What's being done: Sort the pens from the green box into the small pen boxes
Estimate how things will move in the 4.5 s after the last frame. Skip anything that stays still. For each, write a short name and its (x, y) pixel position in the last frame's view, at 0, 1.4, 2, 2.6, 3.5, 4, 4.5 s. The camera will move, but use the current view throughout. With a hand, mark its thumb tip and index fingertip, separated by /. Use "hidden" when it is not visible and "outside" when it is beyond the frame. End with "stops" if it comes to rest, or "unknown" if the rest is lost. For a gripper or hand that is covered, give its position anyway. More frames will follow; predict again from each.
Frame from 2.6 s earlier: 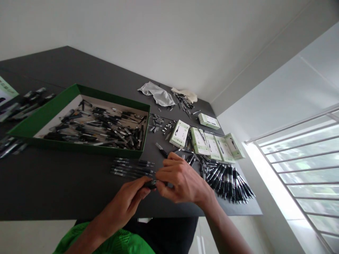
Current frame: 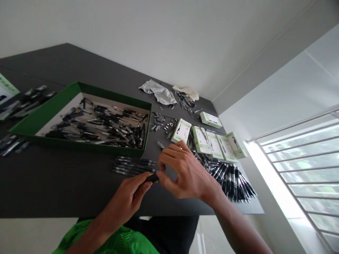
small bunch of black pens: (152, 178) (140, 176) (141, 174) (160, 160) (158, 163) stops
left hand: (150, 182)/(156, 183) (143, 180)/(145, 185) (142, 180)/(142, 194) (166, 167)/(157, 171) (166, 172)/(155, 173) (164, 173)/(154, 173) (160, 172)/(155, 169)
right hand: (155, 171)/(164, 175) (200, 164)/(196, 164) (208, 145)/(205, 144) (195, 137)/(193, 138) (192, 142)/(192, 142) (194, 141)/(194, 143) (193, 143)/(192, 146)

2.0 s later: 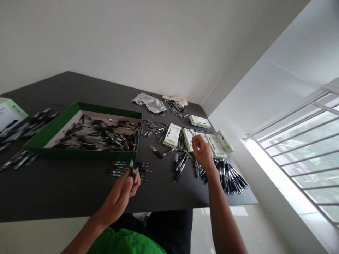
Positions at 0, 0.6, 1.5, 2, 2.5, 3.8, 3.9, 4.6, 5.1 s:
small bunch of black pens: (132, 171) (148, 157) (146, 159) (147, 161) (147, 161) (149, 169) (149, 169) (142, 167) (143, 166)
black and clear pen cap: (167, 153) (167, 153) (167, 153) (167, 153) (167, 153) (167, 152) (166, 152) (174, 141) (172, 143)
left hand: (133, 176)/(134, 188) (151, 161)/(147, 168) (150, 164)/(145, 170) (150, 166)/(144, 170) (148, 168)/(147, 167) (153, 173)/(149, 187) (153, 173)/(149, 185) (148, 167)/(148, 174) (149, 167)/(149, 176)
right hand: (193, 142)/(190, 142) (184, 137)/(183, 139) (182, 143)/(183, 142) (184, 142)/(184, 144) (183, 143)/(183, 146) (173, 152)/(168, 149) (173, 152)/(168, 149) (172, 141)/(170, 140) (171, 141)/(168, 141)

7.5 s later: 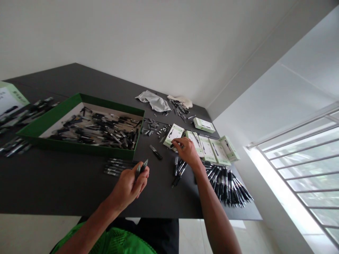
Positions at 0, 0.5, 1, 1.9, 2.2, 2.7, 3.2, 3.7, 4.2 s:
black and clear pen cap: (175, 145) (193, 139) hidden hidden hidden hidden hidden hidden hidden
right hand: (174, 141)/(171, 143) (197, 135)/(192, 137) (190, 136)/(186, 138) (190, 135)/(187, 137) (188, 135)/(186, 138) (187, 136)/(185, 137) (190, 135)/(187, 135) (183, 138)/(180, 137) (178, 143)/(176, 143)

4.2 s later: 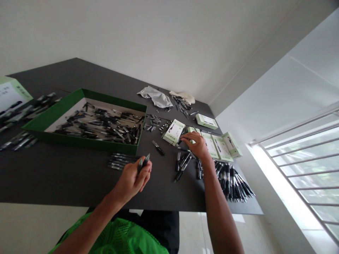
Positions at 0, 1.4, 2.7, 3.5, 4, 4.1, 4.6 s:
right hand: (181, 139)/(178, 139) (207, 130)/(204, 130) (206, 131)/(202, 131) (191, 119)/(188, 119) (189, 123)/(190, 119) (189, 123)/(190, 119) (201, 121)/(197, 121)

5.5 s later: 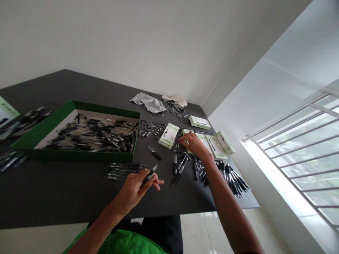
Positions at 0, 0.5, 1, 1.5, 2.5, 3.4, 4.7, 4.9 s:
small bunch of black pens: (150, 175) (155, 186) (153, 182) (156, 184) (156, 189) stops
left hand: (156, 176)/(156, 183) (161, 188)/(159, 194) (158, 185)/(159, 191) (158, 187)/(163, 182) (158, 194)/(160, 187) (162, 196)/(157, 197) stops
right hand: (181, 142)/(178, 143) (188, 137)/(184, 138) (160, 178)/(153, 171) (159, 188)/(156, 183) (154, 200)/(153, 187) (189, 149)/(188, 149) (187, 149)/(189, 148) (187, 148)/(189, 147)

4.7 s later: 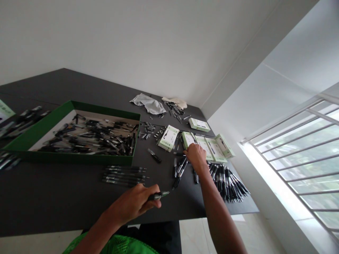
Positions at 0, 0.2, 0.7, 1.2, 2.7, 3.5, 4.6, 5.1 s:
right hand: (186, 152)/(189, 151) (186, 151)/(189, 150) (185, 150)/(188, 149) (184, 147)/(188, 148) (176, 151)/(180, 151) (174, 147)/(178, 149) (177, 147)/(182, 150) (180, 148)/(184, 151)

